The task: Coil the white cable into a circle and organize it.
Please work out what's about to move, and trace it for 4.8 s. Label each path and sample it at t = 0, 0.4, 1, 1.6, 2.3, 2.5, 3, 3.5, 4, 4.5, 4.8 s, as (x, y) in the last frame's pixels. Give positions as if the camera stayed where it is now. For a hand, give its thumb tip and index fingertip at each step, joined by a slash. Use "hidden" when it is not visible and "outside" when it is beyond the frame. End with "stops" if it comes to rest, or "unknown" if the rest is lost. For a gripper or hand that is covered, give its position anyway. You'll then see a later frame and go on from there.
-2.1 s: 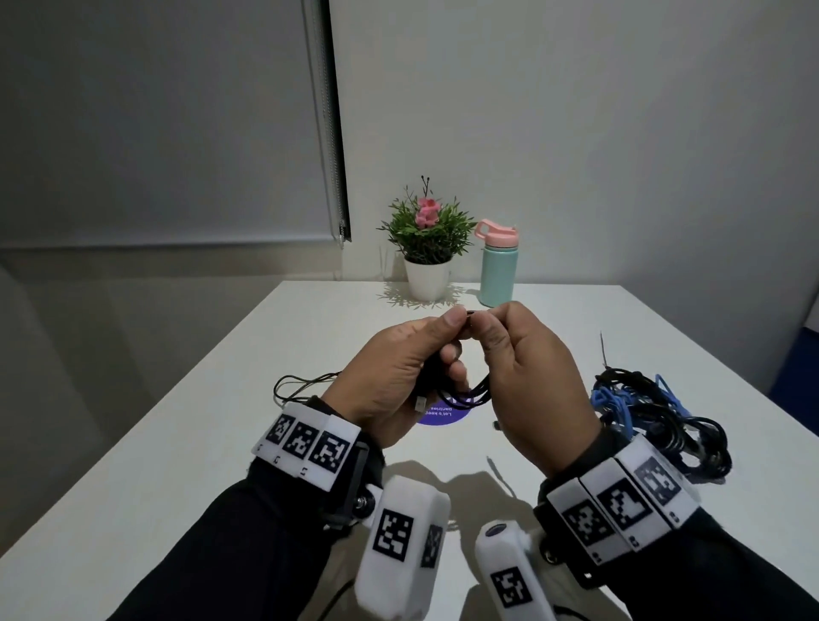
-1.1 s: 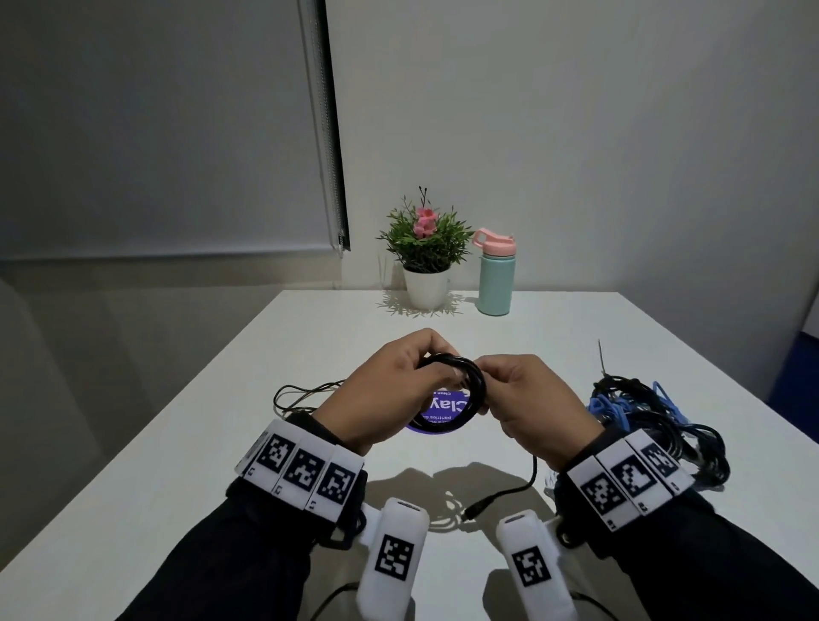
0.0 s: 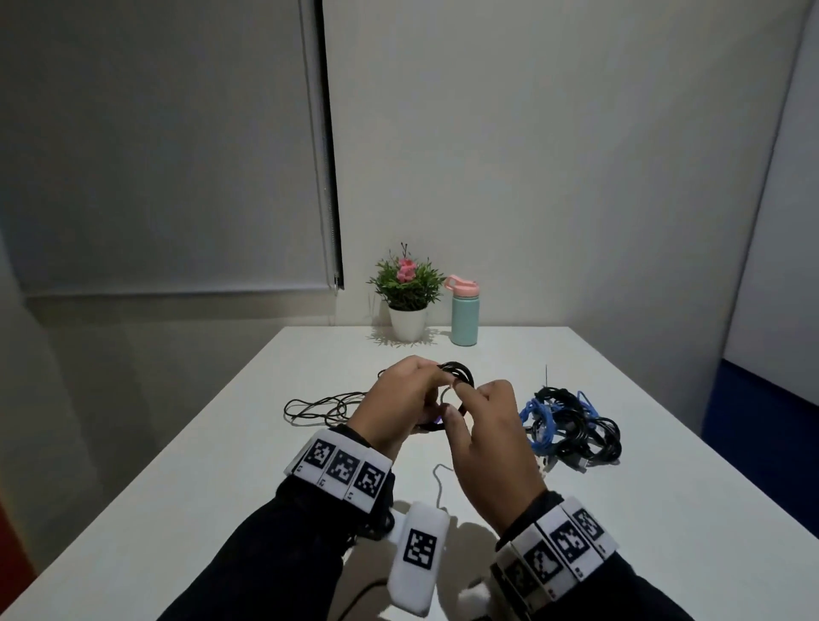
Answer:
coiled black USB cable: (447, 393) (442, 397) (414, 364) (407, 338) (425, 347) (430, 345) (434, 344) (433, 346) (440, 340) (422, 358) (416, 355)
left hand: (448, 375)/(445, 378) (452, 358)/(442, 382) (426, 363)/(414, 358) (410, 315)/(414, 330) (425, 332)/(427, 340) (416, 321)/(420, 337) (422, 331)/(428, 330) (437, 328)/(428, 347) (429, 327)/(431, 345) (420, 332)/(423, 355) (409, 341)/(417, 350)
right hand: (447, 406)/(444, 395) (470, 387)/(467, 399) (430, 351)/(442, 377) (432, 331)/(429, 321) (440, 326)/(430, 320) (444, 325)/(430, 319) (445, 336)/(440, 325) (441, 353)/(435, 337) (453, 342)/(453, 354) (435, 337)/(439, 352) (438, 341)/(435, 351)

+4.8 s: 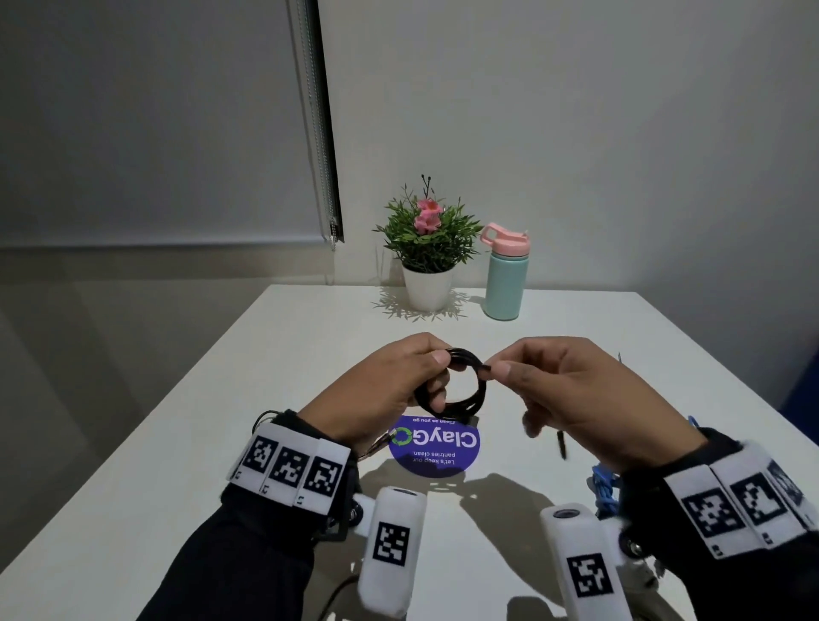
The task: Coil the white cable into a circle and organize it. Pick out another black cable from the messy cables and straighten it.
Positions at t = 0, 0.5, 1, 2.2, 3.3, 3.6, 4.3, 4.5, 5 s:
coiled black USB cable: (452, 384) (475, 381) (470, 369) (473, 557) (466, 565) (476, 574) (476, 578) (479, 559) (619, 610)
left hand: (440, 354)/(453, 374) (485, 380)/(460, 377) (474, 346)/(472, 351) (462, 512)/(486, 528) (431, 490)/(481, 533) (439, 517)/(476, 523) (438, 497)/(471, 513) (445, 496)/(472, 511) (396, 494)/(406, 502)
right hand: (492, 364)/(486, 380) (502, 346)/(488, 353) (517, 334)/(511, 320) (504, 554)/(496, 571) outside/(484, 557) (504, 610)/(493, 552) (465, 613)/(461, 560) (498, 597)/(482, 518) (541, 498)/(522, 468)

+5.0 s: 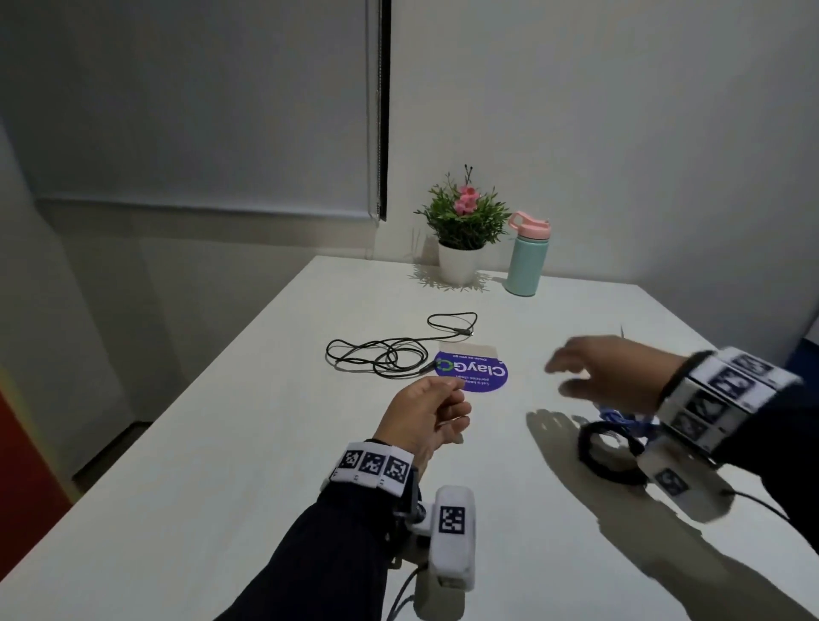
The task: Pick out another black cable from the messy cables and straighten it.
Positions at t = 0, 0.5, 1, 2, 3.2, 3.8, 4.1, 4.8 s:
long thin black USB cable: (398, 353) (372, 356) (447, 319) (511, 409) (560, 384) (588, 336) (573, 320) (581, 258)
left hand: (452, 382)/(460, 389) (394, 371)/(406, 367) (430, 347)/(411, 345) (441, 370)/(474, 393) (532, 321)/(550, 317) (544, 252)/(566, 269) (515, 214)/(522, 224) (420, 196)/(434, 214)
right hand: (562, 388)/(547, 374) (401, 366)/(379, 345) (467, 326)/(465, 321) (611, 375)/(607, 384) (611, 307)/(647, 345) (647, 248)/(690, 269) (617, 280)/(662, 297) (684, 219)/(724, 237)

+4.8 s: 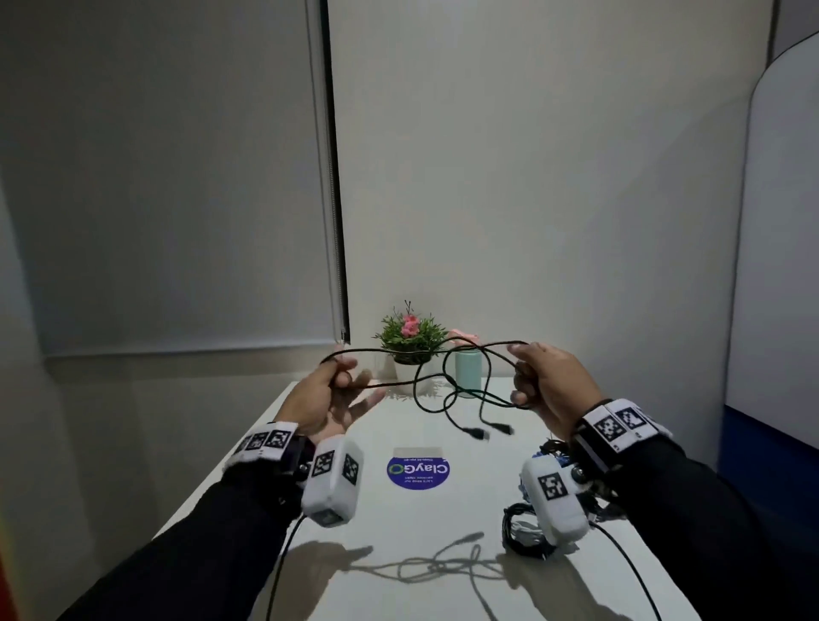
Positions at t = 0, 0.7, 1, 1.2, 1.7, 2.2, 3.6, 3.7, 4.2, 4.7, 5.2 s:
long thin black USB cable: (448, 382) (479, 414) (471, 412) (470, 405) (461, 404) (465, 408) (424, 419) (429, 423) (410, 490) (438, 476) (456, 441)
left hand: (343, 350)/(351, 363) (336, 429)/(310, 453) (353, 441)/(344, 442) (387, 439)/(386, 385) (439, 414)/(442, 432) (356, 422)/(361, 448) (321, 380)/(321, 391) (313, 372)/(318, 380) (379, 394)/(394, 390) (438, 394)/(436, 408) (427, 391)/(429, 418)
right hand: (509, 349)/(530, 359) (543, 348)/(584, 365) (534, 339)/(562, 358) (513, 336)/(535, 356) (492, 347)/(491, 352) (533, 339)/(539, 350) (556, 380)/(568, 392) (557, 392)/(564, 402) (486, 398)/(480, 385) (441, 412)/(432, 410) (470, 372)/(465, 377)

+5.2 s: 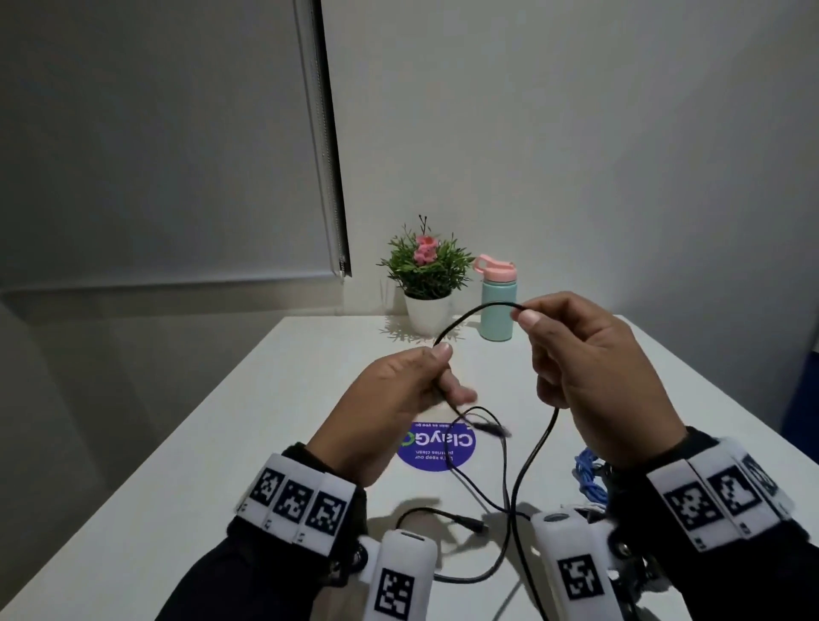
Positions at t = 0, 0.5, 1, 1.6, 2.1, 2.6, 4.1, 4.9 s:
long thin black USB cable: (499, 429) (413, 411) (460, 421) (396, 414) (422, 411) (403, 391) (421, 393) (337, 370)
left hand: (451, 347)/(455, 390) (395, 313)/(421, 283) (442, 361)/(409, 425) (389, 331)/(421, 341) (433, 341)/(474, 365) (392, 338)/(411, 322) (438, 393)/(450, 386) (333, 316)/(342, 294)
right hand: (525, 316)/(515, 324) (415, 440)/(417, 466) (483, 354)/(476, 378) (413, 450)/(422, 483) (459, 380)/(456, 413) (454, 380)/(466, 410) (473, 396)/(461, 360) (393, 472)/(406, 494)

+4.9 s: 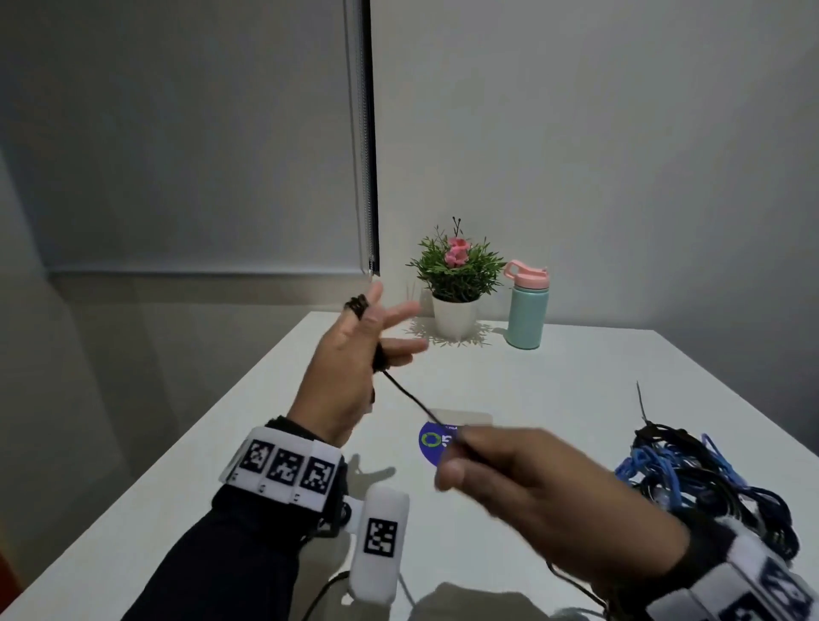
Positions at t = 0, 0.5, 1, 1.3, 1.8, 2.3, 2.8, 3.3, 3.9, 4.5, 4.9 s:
long thin black USB cable: (381, 359) (479, 420) (476, 446) (493, 428) (495, 443) (500, 418) (474, 405) (480, 403) (483, 432) (457, 405) (489, 414)
left hand: (378, 306)/(385, 285) (487, 382)/(465, 424) (469, 400)/(473, 436) (494, 381)/(502, 413) (484, 395)/(486, 431) (487, 384)/(500, 382) (459, 378)/(468, 394) (469, 364)/(474, 386) (478, 408)/(480, 418) (464, 380)/(462, 387) (501, 393)/(504, 376)
right hand: (439, 464)/(450, 488) (554, 360)/(531, 344) (486, 419)/(461, 381) (509, 388)/(491, 390) (530, 389)/(517, 388) (510, 401)/(507, 415) (483, 414)/(468, 399) (503, 396)/(500, 421) (558, 369)/(588, 397) (578, 353)/(575, 357) (505, 439)/(495, 445)

